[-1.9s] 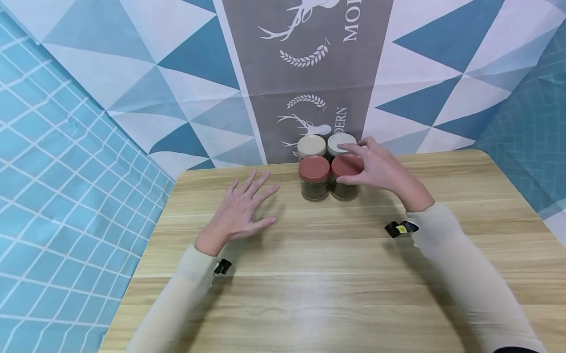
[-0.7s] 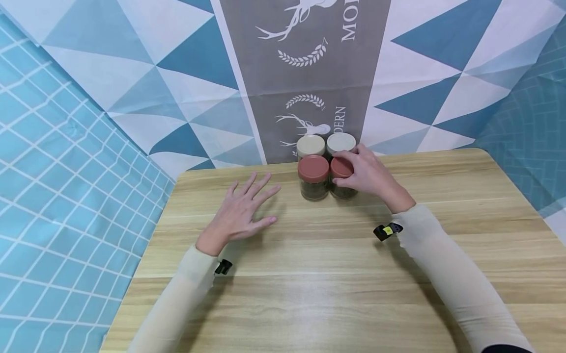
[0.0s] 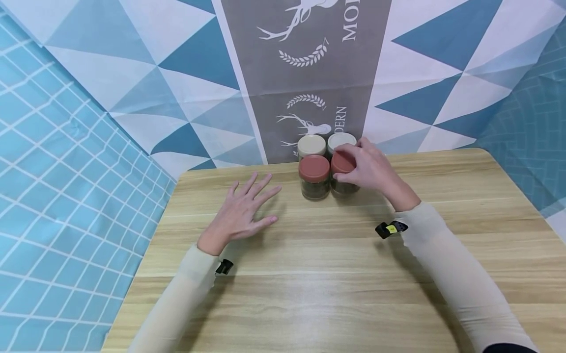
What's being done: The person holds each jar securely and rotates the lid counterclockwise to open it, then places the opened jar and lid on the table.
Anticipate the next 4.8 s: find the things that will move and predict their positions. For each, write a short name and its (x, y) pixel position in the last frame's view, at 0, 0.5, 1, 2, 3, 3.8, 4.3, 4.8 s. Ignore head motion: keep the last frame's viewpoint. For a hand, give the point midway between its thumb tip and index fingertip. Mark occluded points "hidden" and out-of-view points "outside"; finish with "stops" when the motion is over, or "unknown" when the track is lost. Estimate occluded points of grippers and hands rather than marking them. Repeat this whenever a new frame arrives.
clear glass jar with dark dried contents: (344, 180) (346, 174) (346, 169) (342, 162) (331, 191) (325, 200) (325, 200) (320, 202)
red screw-on jar lid: (344, 162) (347, 156) (351, 154) (364, 153) (356, 183) (353, 194) (353, 194) (348, 196)
left hand: (273, 202) (273, 202) (272, 201) (271, 201) (269, 201) (270, 197) (280, 200) (305, 203)
right hand: (332, 162) (333, 155) (337, 152) (349, 148) (341, 179) (339, 191) (339, 191) (333, 193)

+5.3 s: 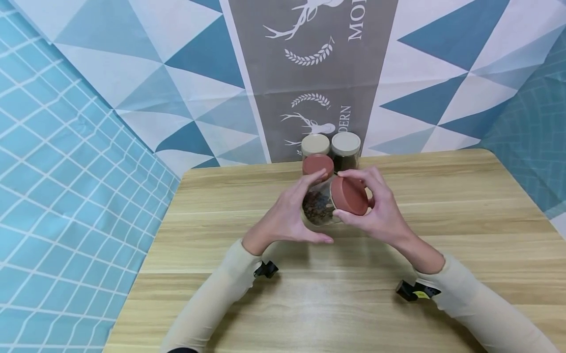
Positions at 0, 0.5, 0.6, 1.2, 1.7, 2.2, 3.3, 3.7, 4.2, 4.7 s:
right hand: (335, 194) (332, 196) (332, 196) (331, 197) (335, 185) (334, 184) (329, 206) (334, 198) (338, 183) (327, 191)

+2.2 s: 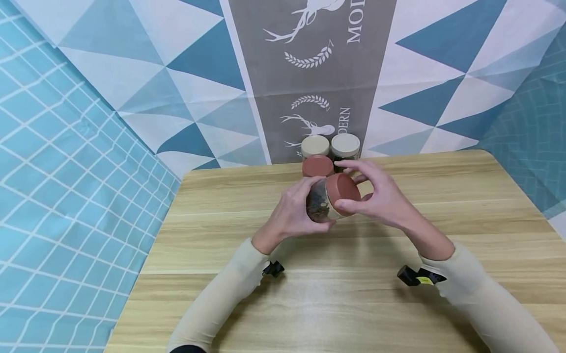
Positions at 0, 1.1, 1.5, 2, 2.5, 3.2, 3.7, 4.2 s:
right hand: (333, 184) (329, 206) (333, 198) (337, 183) (327, 191) (327, 199) (328, 203) (333, 194)

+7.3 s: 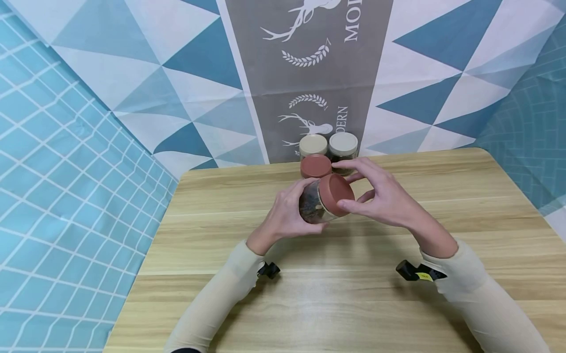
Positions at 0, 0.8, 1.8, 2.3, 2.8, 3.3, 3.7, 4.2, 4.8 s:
right hand: (332, 184) (324, 193) (327, 205) (332, 189) (332, 185) (323, 194) (322, 196) (325, 206) (332, 203)

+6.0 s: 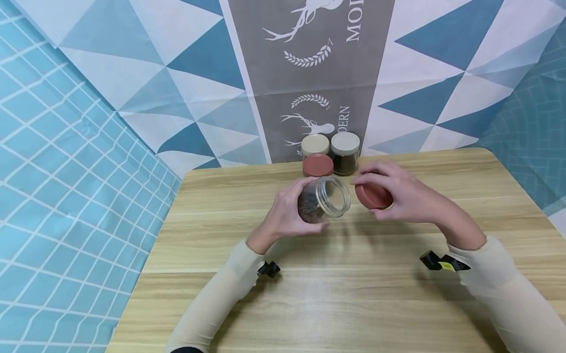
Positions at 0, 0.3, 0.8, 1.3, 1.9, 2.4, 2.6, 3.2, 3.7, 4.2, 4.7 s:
clear glass jar with dark dried contents: (323, 200) (323, 200) (322, 200) (322, 200) (323, 200) (322, 196) (322, 197) (307, 190) (296, 185) (290, 179) (293, 182)
red screw-on jar lid: (373, 194) (371, 198) (363, 209) (360, 215) (358, 222) stops
left hand: (318, 202) (318, 202) (319, 203) (318, 202) (319, 203) (319, 199) (319, 199) (311, 191) (300, 183) (292, 178) (293, 179)
right hand: (359, 199) (358, 204) (352, 212) (349, 219) (349, 227) stops

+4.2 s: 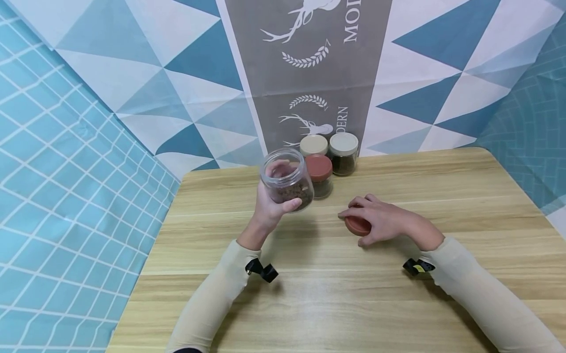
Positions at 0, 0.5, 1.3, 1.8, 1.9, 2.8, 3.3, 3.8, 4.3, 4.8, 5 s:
clear glass jar with dark dried contents: (288, 180) (291, 183) (305, 196) (308, 202) (309, 204) (313, 212) stops
left hand: (290, 179) (292, 180) (308, 198) (310, 205) (311, 205) (313, 216) (315, 216) (315, 216) (311, 201) (300, 188) (293, 187)

